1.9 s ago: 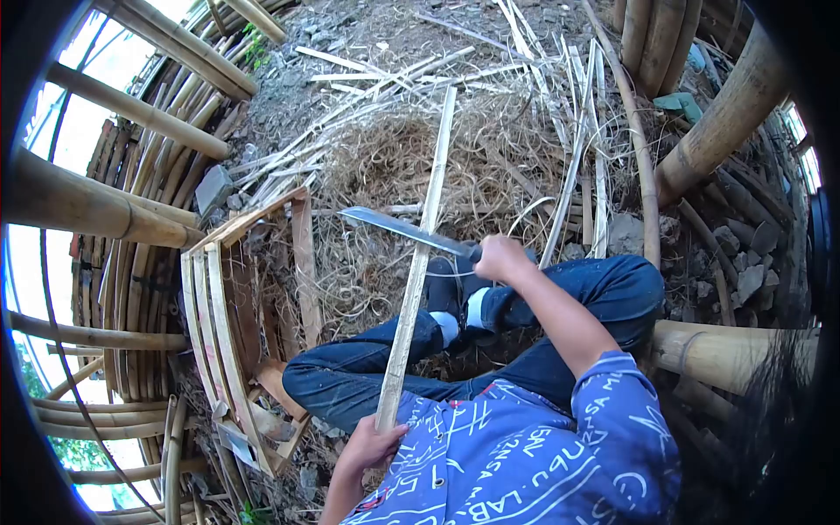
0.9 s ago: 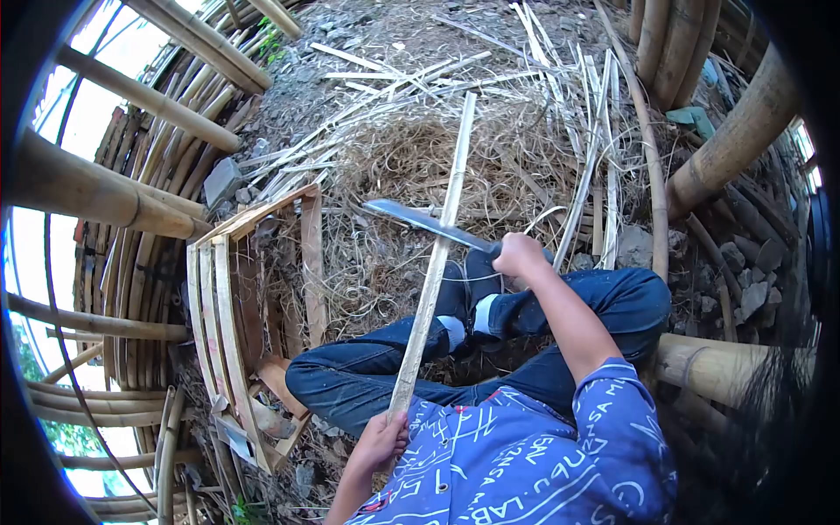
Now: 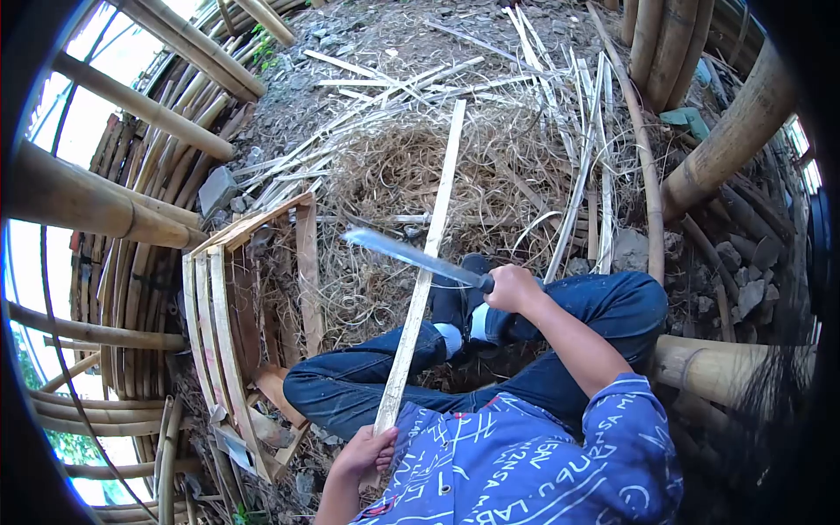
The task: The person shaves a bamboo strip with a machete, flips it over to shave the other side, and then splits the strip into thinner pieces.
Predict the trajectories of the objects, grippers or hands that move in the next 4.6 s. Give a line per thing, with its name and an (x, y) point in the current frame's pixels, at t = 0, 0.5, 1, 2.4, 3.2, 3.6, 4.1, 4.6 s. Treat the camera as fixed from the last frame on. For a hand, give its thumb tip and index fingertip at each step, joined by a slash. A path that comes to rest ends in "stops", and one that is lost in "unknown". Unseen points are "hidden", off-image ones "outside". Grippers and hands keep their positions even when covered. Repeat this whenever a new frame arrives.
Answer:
pale flat bamboo strip: (425, 276) (421, 279) (419, 276) (415, 282) (420, 279) (415, 283) stops
machete with dark handle: (433, 265) (423, 269) (426, 296) (413, 305) (436, 275) (423, 287) (430, 279) (424, 285)
left hand: (397, 425)/(390, 440) (392, 426)/(384, 439) (395, 427)/(392, 438) (382, 417)/(379, 428) (383, 427)/(383, 443) (383, 431)/(386, 444) (376, 435)/(377, 444) (372, 441)/(371, 452)
right hand: (490, 293)/(494, 283) (485, 292)/(490, 282) (492, 300)/(492, 290) (469, 315)/(471, 304) (494, 280)/(497, 270) (483, 297)/(484, 285) stops

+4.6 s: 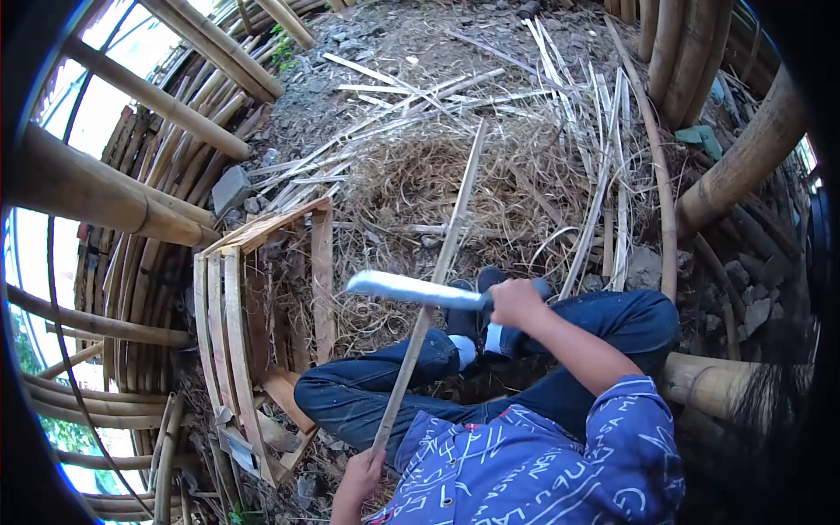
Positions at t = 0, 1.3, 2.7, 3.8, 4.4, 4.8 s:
pale flat bamboo strip: (430, 297) (401, 328) (416, 325) (402, 309) (397, 316) (400, 309)
machete with dark handle: (442, 297) (385, 354) (458, 237) (392, 309) (463, 217) (461, 215)
left hand: (383, 450)/(381, 461) (369, 426)/(368, 435) (375, 443)/(371, 447) (351, 435)/(347, 439) (335, 447)/(331, 450) (332, 444)/(326, 446)
right hand: (498, 309)/(500, 299) (452, 357)/(452, 345) (507, 275)/(511, 273) (446, 346)/(450, 337) (505, 258)/(509, 255) (499, 264)/(504, 265)

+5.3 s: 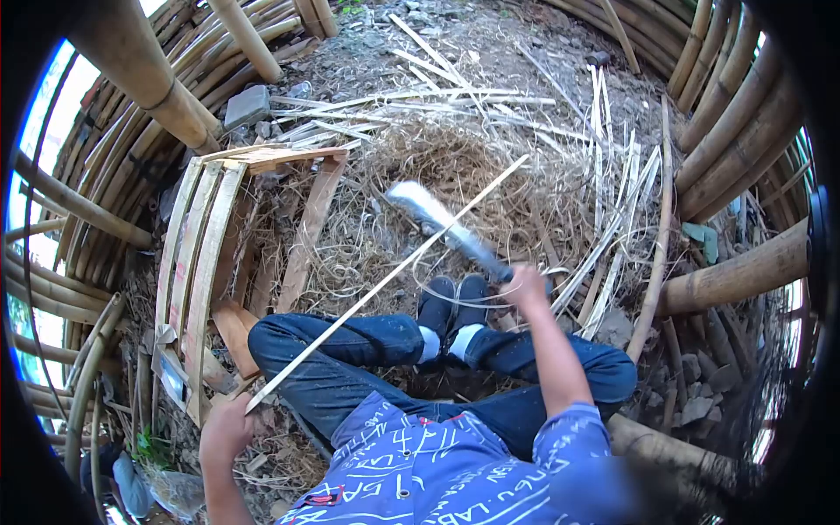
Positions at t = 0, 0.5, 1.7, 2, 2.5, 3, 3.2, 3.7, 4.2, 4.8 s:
pale flat bamboo strip: (386, 281) (376, 281) (384, 284) (380, 282) (382, 299) (375, 280) (370, 282) (361, 294) (363, 291) (367, 307)
machete with dark handle: (461, 238) (466, 231) (485, 225) (466, 237) (506, 214) (480, 225) (431, 264) (495, 218) (459, 236) (522, 217)
left hand: (253, 407)/(250, 405) (240, 409)/(236, 409) (246, 414)/(241, 415) (246, 407)/(243, 408) (244, 422)/(240, 421) (240, 403)/(233, 403) (238, 400)/(233, 403) (227, 415)/(224, 412) (227, 411)/(221, 415) (226, 419)/(222, 421)
right hand: (508, 280)/(511, 273) (493, 285)/(499, 280) (501, 286)/(504, 286) (480, 298)/(480, 294) (523, 260)/(532, 257) (507, 278)/(512, 276) (478, 301)/(483, 292) (525, 264)/(531, 261) (498, 286)/(504, 281) (551, 257)/(559, 254)

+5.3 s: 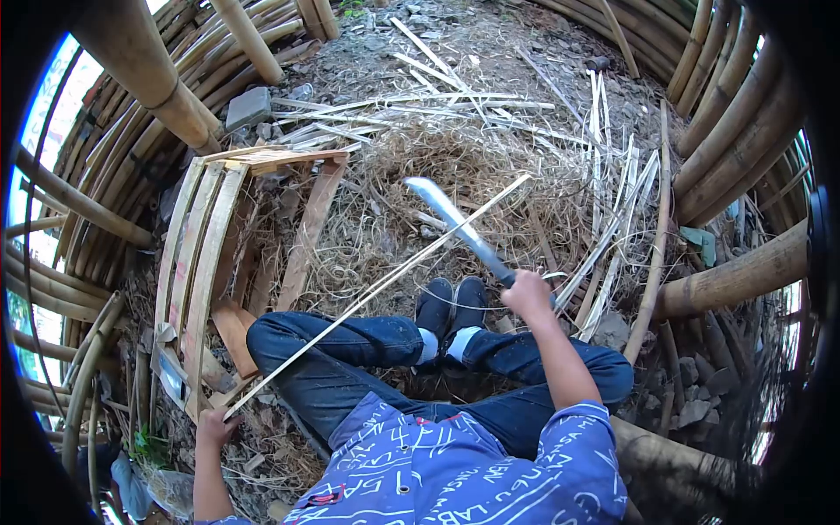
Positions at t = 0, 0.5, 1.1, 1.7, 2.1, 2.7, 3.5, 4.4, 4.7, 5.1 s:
pale flat bamboo strip: (371, 295) (372, 290) (325, 277) (274, 283) (273, 283) (276, 273) (242, 293) (250, 306) (255, 301) (252, 288)
machete with dark handle: (469, 238) (571, 217) (602, 274) (585, 288) (574, 288) (424, 295) (422, 291) (295, 326) (250, 357) (256, 362)
left hand: (241, 415)/(228, 414) (241, 420)/(230, 419) (307, 415)/(302, 422) (300, 380)/(310, 386) (300, 378)/(308, 383) (311, 381)/(311, 385) (281, 413)/(291, 406) (283, 396)/(293, 409) (284, 392)/(300, 411) (289, 392)/(305, 408)
right hand: (511, 286)/(515, 280) (578, 256)/(584, 256) (589, 283)/(590, 291) (573, 290)/(576, 293) (564, 296)/(566, 299) (434, 353)/(443, 356) (426, 357)/(435, 359) (353, 384)/(374, 375) (301, 388)/(331, 364) (292, 371)/(321, 345)

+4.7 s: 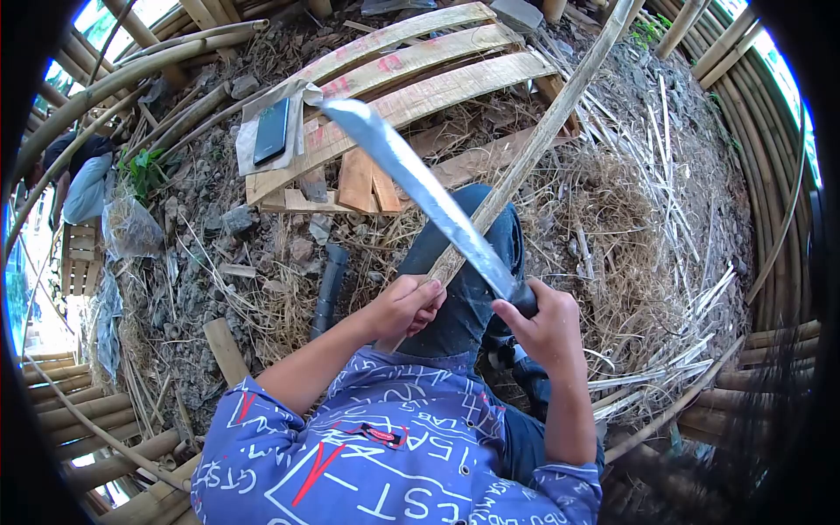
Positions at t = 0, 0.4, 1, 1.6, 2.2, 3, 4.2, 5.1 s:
pale flat bamboo strip: (509, 181) (517, 170) (523, 167) (550, 167) (525, 148) (591, 155) (579, 157) (557, 162)
machete with dark handle: (446, 217) (447, 227) (510, 178) (573, 182) (652, 219) (590, 130) (540, 126) (564, 118)
left hand: (440, 278)/(432, 305) (441, 280)/(437, 306) (441, 281)/(436, 308) (448, 288)/(443, 313) (405, 290)/(399, 322) (471, 268)/(455, 285) (470, 263)/(457, 274) (465, 266)/(449, 279)
right hand: (491, 299)/(523, 299) (493, 276)/(533, 278) (549, 234)/(586, 242) (605, 266)/(627, 277) (643, 316)/(638, 324) (610, 200)/(626, 219) (579, 210)/(601, 228) (598, 187)/(612, 204)

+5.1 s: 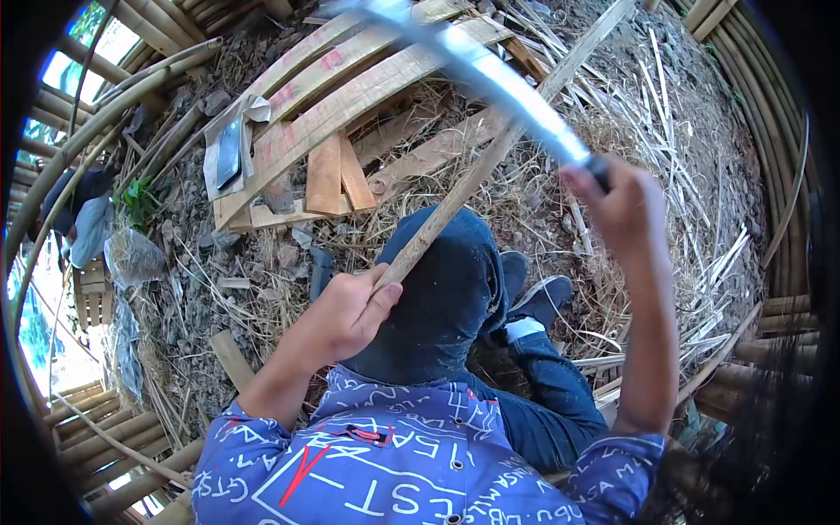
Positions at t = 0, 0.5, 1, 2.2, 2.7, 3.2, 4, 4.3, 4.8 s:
pale flat bamboo strip: (501, 144) (503, 155) (498, 155) (532, 140) (552, 137) (534, 155) (538, 116) (504, 102) (544, 132)
machete with dark handle: (505, 89) (414, 232) (450, 137) (598, 66) (538, 74) (467, 145) (595, 127) (416, 206) (559, 129)
left hand: (397, 282)/(387, 294) (408, 287)/(393, 289) (422, 300)/(398, 289) (404, 309)/(385, 283) (427, 330)/(406, 308) (420, 309)/(415, 304) (413, 305)/(408, 306) (413, 295)/(407, 300) (419, 291)/(411, 297)
right hand: (556, 169)/(583, 185) (463, 264)/(530, 244) (512, 221)/(549, 226) (626, 133)/(642, 175) (581, 161)/(606, 186) (547, 196)/(581, 192) (587, 191)/(577, 234) (486, 256)/(540, 246) (575, 219)/(594, 233)

